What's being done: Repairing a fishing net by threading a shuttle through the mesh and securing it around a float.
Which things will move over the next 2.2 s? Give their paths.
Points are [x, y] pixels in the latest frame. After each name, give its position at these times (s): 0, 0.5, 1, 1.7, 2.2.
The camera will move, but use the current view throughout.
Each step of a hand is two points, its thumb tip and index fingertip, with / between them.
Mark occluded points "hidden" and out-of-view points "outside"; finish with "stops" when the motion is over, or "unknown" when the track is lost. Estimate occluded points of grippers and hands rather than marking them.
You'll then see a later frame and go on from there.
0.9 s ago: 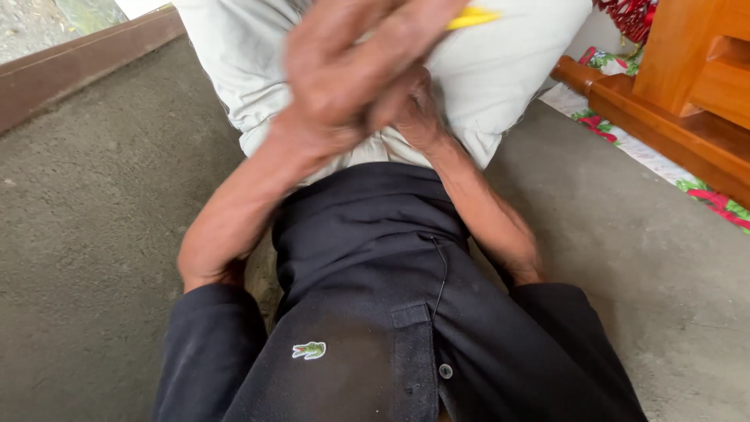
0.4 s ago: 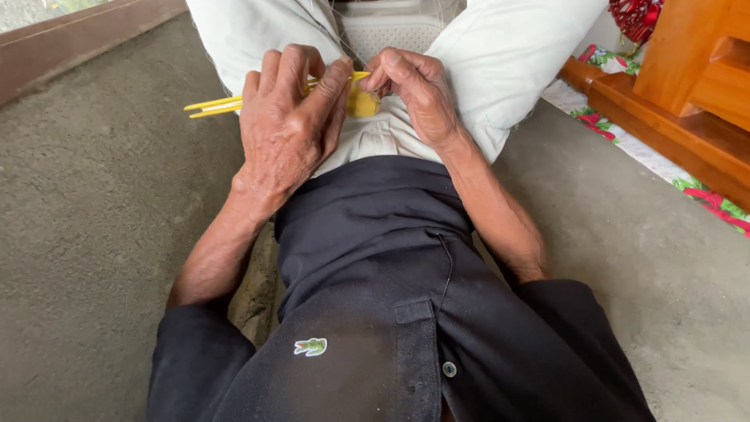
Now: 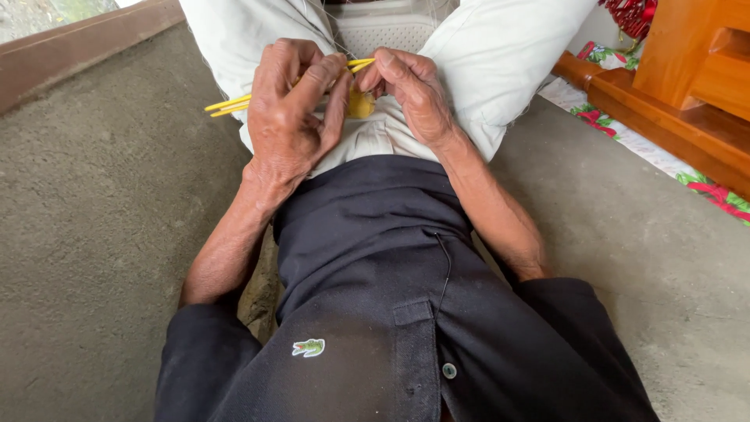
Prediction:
yellow netting shuttle: [293, 87] [351, 62] [508, 144] [479, 211] [490, 162]
thin clear fishing net: [381, 33] [376, 38] [371, 43] [365, 43] [368, 30]
left hand: [346, 74]/[346, 61] [415, 58]/[409, 49] [569, 171]/[567, 172] [524, 227]/[531, 228] [552, 171]/[550, 175]
right hand: [387, 60]/[370, 84] [391, 73]/[392, 60] [397, 58]/[372, 62] [366, 73]/[377, 86] [398, 47]/[376, 51]

